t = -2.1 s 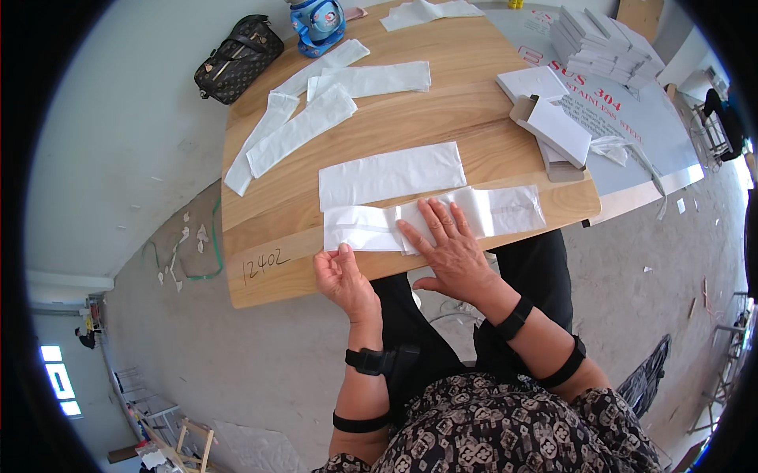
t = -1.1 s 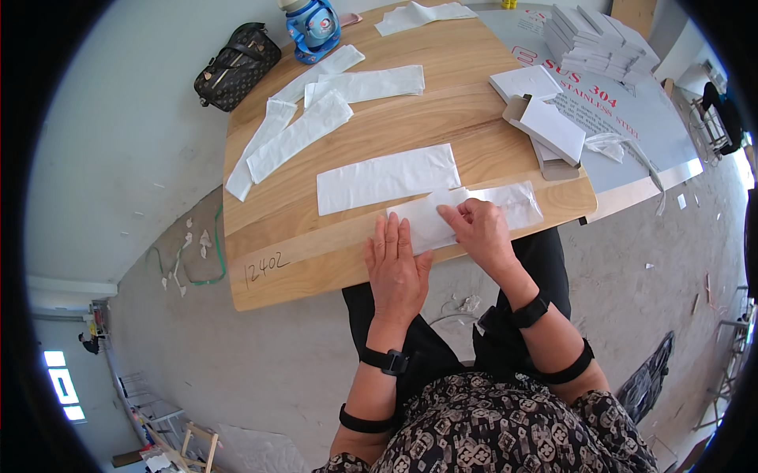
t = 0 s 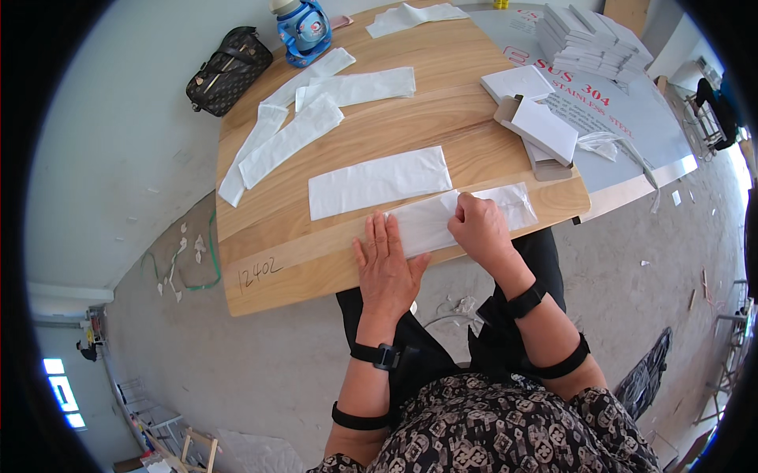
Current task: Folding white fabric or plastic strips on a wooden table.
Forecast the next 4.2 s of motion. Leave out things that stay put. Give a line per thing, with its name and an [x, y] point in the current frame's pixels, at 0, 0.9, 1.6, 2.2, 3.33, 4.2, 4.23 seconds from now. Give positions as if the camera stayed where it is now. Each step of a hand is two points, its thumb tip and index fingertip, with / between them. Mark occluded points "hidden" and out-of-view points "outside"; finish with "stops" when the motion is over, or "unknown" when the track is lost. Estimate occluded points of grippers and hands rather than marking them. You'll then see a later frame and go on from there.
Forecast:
left hand: [425, 254]/[389, 217] [412, 184]/[406, 185] [417, 183]/[413, 186] [412, 173]/[410, 180] [414, 167]/[415, 173] [407, 172]/[411, 177] [407, 172]/[411, 177]
right hand: [458, 217]/[461, 218] [455, 223]/[463, 215] [456, 183]/[451, 174] [436, 175]/[437, 181] [431, 174]/[427, 172] [417, 174]/[418, 179] [417, 174]/[418, 178]

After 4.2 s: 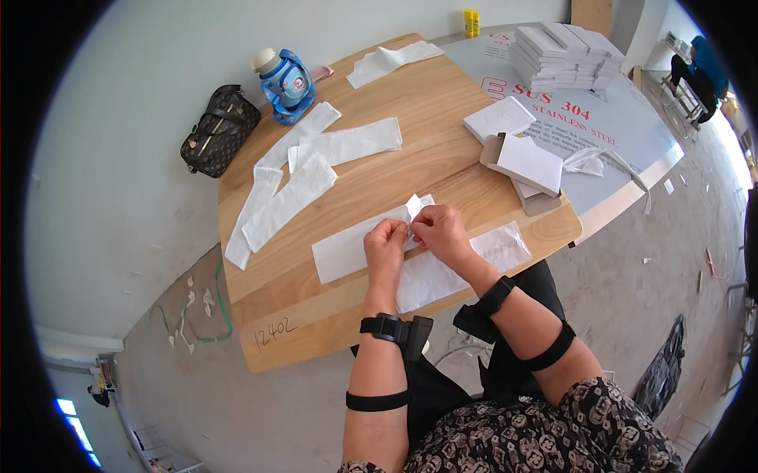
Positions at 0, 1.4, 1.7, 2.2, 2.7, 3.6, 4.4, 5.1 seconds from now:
white fabric strip: [450, 271] [450, 271] [450, 271] [450, 271] [450, 271] [492, 249] [472, 249] [435, 258]
white fabric strip: [366, 239] [396, 268] [410, 279] [408, 280] [410, 279] [392, 288] stops
left hand: [404, 225]/[408, 229] [350, 289]/[352, 282] [363, 305]/[365, 300] [389, 315]/[379, 293] [378, 290]/[375, 288] [476, 293]/[451, 248] [471, 292]/[448, 250] [417, 266]/[416, 278]
right hand: [414, 226]/[415, 229] [448, 256]/[449, 264] [463, 273]/[465, 274] [470, 272]/[472, 272] [470, 267]/[474, 269] [508, 245]/[523, 232] [478, 241]/[474, 236] [428, 303]/[425, 277]

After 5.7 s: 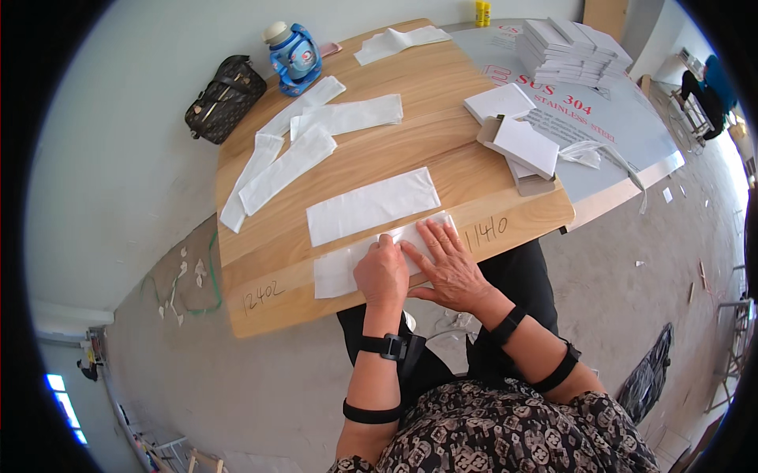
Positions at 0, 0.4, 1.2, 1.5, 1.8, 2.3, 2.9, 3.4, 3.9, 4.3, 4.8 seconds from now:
white fabric strip: [346, 267] [360, 264] [384, 249] [407, 238] [436, 235] [435, 241] [415, 243] [441, 236] [440, 240] [437, 236] [447, 234]
left hand: [395, 246]/[389, 248] [318, 280]/[308, 281] [371, 286]/[346, 257] [358, 275]/[340, 263] [369, 273]/[371, 268] [369, 273]/[371, 269] [343, 266]/[341, 270] [409, 258]/[403, 252] [382, 275]/[365, 248] [426, 272]/[397, 236] [401, 283]/[372, 247]
right hand: [411, 295]/[406, 243] [422, 300]/[395, 255] [427, 227]/[414, 218] [479, 203]/[461, 196] [520, 199]/[506, 190] [508, 213]/[524, 193] [403, 307]/[384, 253] [408, 250]/[413, 245] [438, 236]/[446, 242] [436, 235]/[444, 238] [422, 277]/[417, 239]

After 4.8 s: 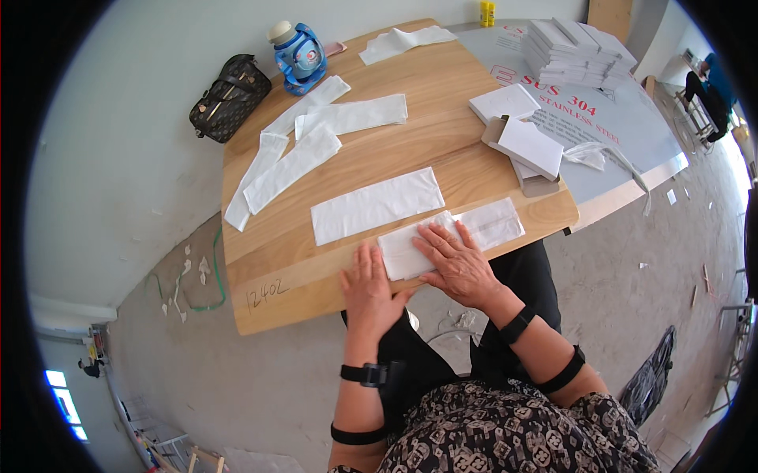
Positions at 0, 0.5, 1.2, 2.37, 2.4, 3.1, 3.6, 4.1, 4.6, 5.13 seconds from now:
white fabric strip: [451, 235] [451, 235] [451, 235] [451, 235] [451, 235] [451, 235] [451, 235] [490, 221] [482, 225] [428, 236]
white fabric strip: [378, 205] [366, 209] [366, 207] [382, 220] [383, 229] [385, 255] [385, 256] [342, 271] stops
left hand: [403, 284]/[374, 248] [409, 212]/[406, 207] [404, 202]/[400, 207] [358, 237]/[361, 226] [359, 243]/[362, 233] [428, 266]/[428, 247] [325, 278]/[311, 270] [451, 266]/[439, 224] [459, 260]/[439, 227] [403, 238]/[397, 250]
right hand: [424, 278]/[420, 239] [421, 288]/[415, 241] [437, 199]/[441, 205] [432, 214]/[432, 223] [435, 222]/[437, 232] [452, 256]/[455, 270] [452, 256]/[454, 270] [473, 241]/[478, 244] [504, 227]/[511, 221] [428, 280]/[427, 251]

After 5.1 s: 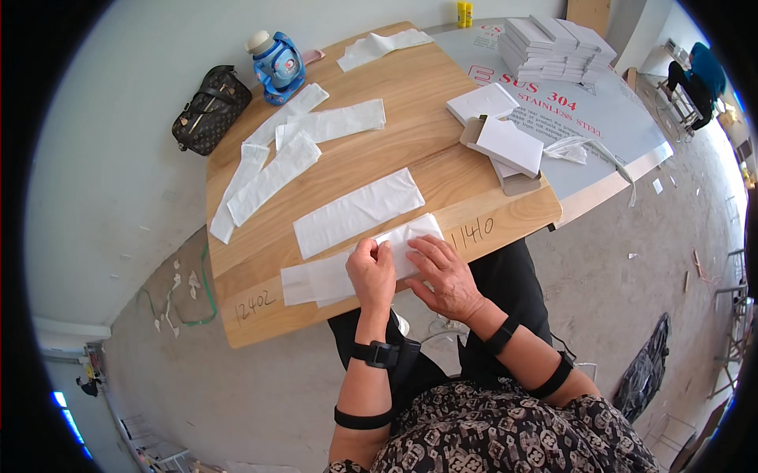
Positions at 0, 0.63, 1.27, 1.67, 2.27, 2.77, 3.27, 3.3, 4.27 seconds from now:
white fabric strip: [407, 240] [409, 246] [408, 244] [412, 245] [397, 249] [394, 251] hidden hidden hidden
white fabric strip: [332, 278] [332, 278] [332, 278] [332, 278] [332, 278] [336, 272] [379, 250] [384, 245] [412, 232]
left hand: [386, 243]/[381, 255] [374, 243]/[372, 253] [374, 244]/[371, 254] [379, 246]/[373, 253] [348, 261]/[346, 262] [322, 272]/[317, 275] [352, 287]/[328, 268] [346, 287]/[324, 272] [354, 285]/[353, 282]
right hand: [413, 283]/[410, 255] [410, 313]/[399, 295] [413, 302]/[426, 266] [427, 300]/[422, 273] [408, 302]/[385, 258] [395, 300]/[386, 248] [432, 218]/[417, 226] [439, 215]/[422, 222] [401, 280]/[394, 244]

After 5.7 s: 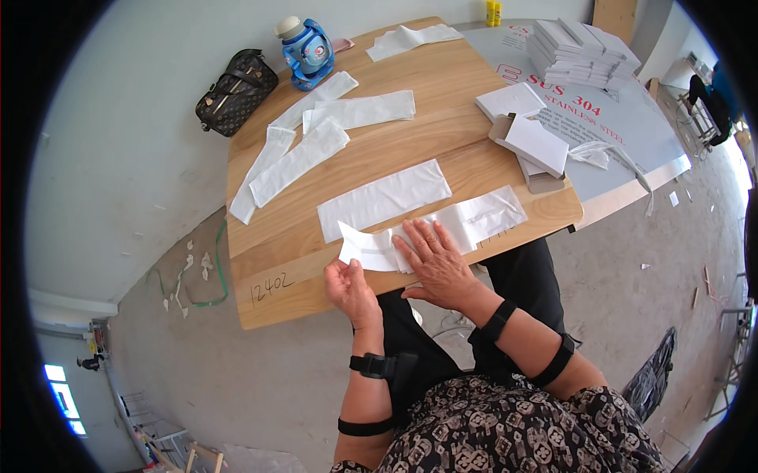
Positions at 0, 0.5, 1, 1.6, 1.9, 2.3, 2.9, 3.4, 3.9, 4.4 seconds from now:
white fabric strip: [432, 232] [450, 225] [448, 230] [444, 231] [443, 228] [449, 228] [455, 226] [450, 232] stops
left hand: [355, 262]/[351, 265] [413, 258]/[406, 257] [399, 273]/[389, 256] [418, 265]/[385, 241] [433, 260]/[400, 226] [428, 264]/[396, 232] [413, 205]/[408, 206] [413, 204]/[412, 204] [415, 198]/[412, 201] [414, 197]/[411, 202]
right hand: [404, 297]/[398, 237] [410, 268]/[417, 237] [454, 231]/[459, 235] [450, 228]/[454, 230] [450, 228]/[455, 230] [458, 227]/[466, 225] [462, 220]/[477, 214] [464, 198]/[466, 203] [461, 190]/[462, 193] [439, 187]/[442, 197]

